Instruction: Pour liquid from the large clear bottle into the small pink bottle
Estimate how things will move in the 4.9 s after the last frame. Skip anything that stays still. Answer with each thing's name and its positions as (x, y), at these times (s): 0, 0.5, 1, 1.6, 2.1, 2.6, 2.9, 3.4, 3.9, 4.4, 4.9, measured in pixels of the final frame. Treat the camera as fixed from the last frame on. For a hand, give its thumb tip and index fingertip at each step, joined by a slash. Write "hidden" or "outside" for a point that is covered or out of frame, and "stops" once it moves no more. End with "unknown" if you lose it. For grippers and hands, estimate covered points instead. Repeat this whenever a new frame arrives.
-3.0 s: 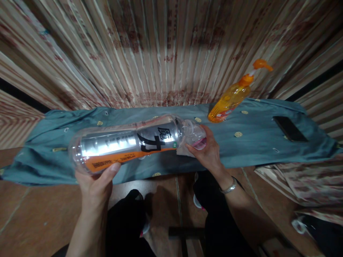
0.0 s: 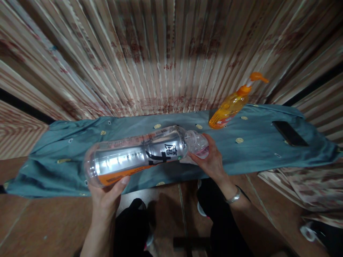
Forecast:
large clear bottle with silver and orange label: hidden (139, 154) (135, 154) (134, 149) (139, 147) stops

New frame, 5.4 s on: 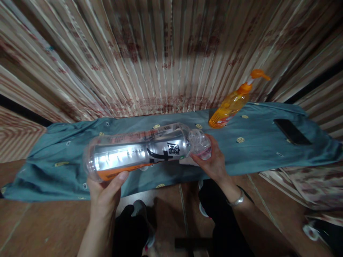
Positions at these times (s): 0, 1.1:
left hand: (126, 167)/(109, 149) (127, 169)/(99, 142)

